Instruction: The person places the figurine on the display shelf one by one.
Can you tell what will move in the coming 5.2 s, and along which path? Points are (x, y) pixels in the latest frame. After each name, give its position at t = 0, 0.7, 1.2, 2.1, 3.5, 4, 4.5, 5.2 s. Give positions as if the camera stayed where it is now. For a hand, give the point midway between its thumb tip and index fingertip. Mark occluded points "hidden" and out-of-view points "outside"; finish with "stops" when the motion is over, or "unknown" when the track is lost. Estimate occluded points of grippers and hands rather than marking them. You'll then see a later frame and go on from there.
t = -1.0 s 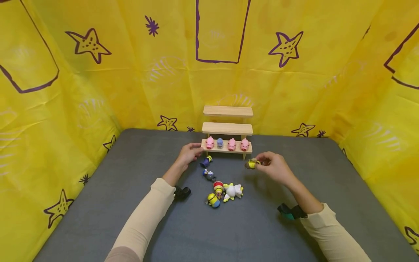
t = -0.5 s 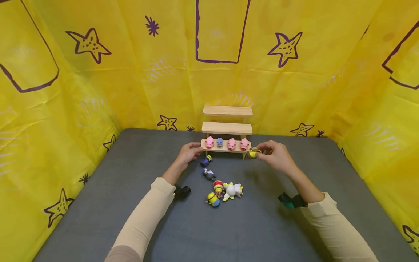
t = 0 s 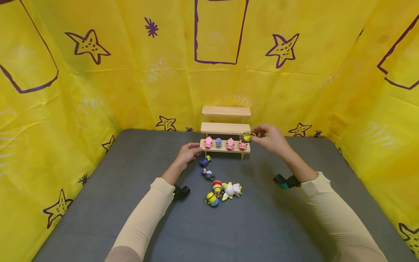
yellow and black minion figurine: (247, 137) (242, 124) (230, 119) (212, 121) (208, 123) stops
right hand: (250, 136) (244, 122) (230, 117) (210, 119) (206, 114) (219, 135) (227, 163) (225, 190)

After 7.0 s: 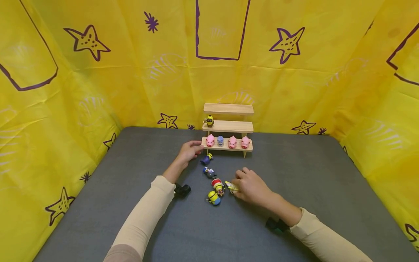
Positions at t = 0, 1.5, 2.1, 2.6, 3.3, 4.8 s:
white and yellow big-eared figurine: (232, 188) (239, 172) (241, 149) (237, 129) (230, 118) (223, 119)
right hand: (232, 191) (240, 172) (242, 148) (238, 128) (230, 117) (225, 119)

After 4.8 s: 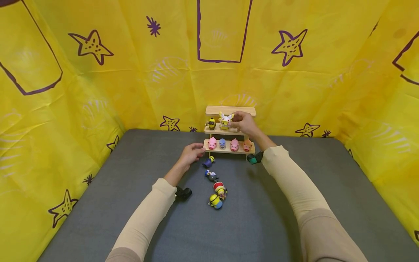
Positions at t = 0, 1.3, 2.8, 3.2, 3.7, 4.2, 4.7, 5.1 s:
yellow and red minion figurine: (220, 190) (220, 190) (219, 191) (219, 187) (220, 185) (222, 176) (228, 165) (233, 154)
right hand: (227, 121) (233, 143) (216, 194) (216, 191) (217, 188) (220, 179) (226, 166) (233, 155)

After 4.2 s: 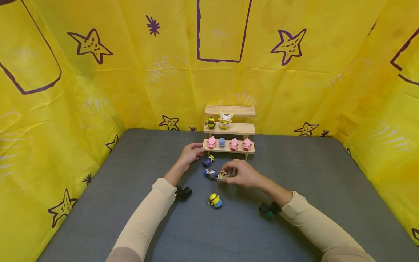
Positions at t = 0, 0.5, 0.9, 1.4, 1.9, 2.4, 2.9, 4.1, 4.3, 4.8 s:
yellow and red minion figurine: (222, 175) (227, 164) (233, 153) (236, 143) (240, 134) (240, 128) (240, 125) stops
right hand: (220, 178) (225, 165) (232, 154) (236, 143) (238, 133) (239, 126) (239, 122) (237, 120) (240, 118) (247, 120)

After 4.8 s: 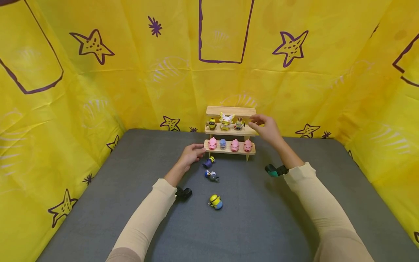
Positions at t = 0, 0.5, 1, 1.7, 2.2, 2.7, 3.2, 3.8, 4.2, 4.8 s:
yellow and light blue minion figurine: (216, 202) (216, 202) (216, 202) (216, 202) (214, 199) (218, 195) (225, 191) (232, 177) (240, 161) (246, 144)
right hand: (248, 121) (234, 141) (217, 167) (209, 200) (210, 206) (213, 199) (222, 192) (229, 178) (238, 163) (244, 144)

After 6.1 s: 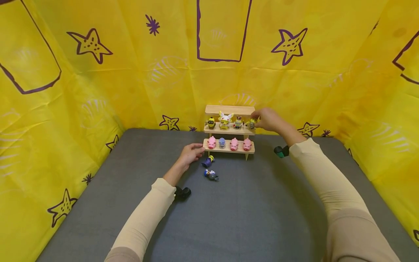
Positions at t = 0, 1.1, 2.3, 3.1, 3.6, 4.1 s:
right hand: (251, 122) (250, 119) (242, 124) (214, 173) (209, 178) (210, 178)

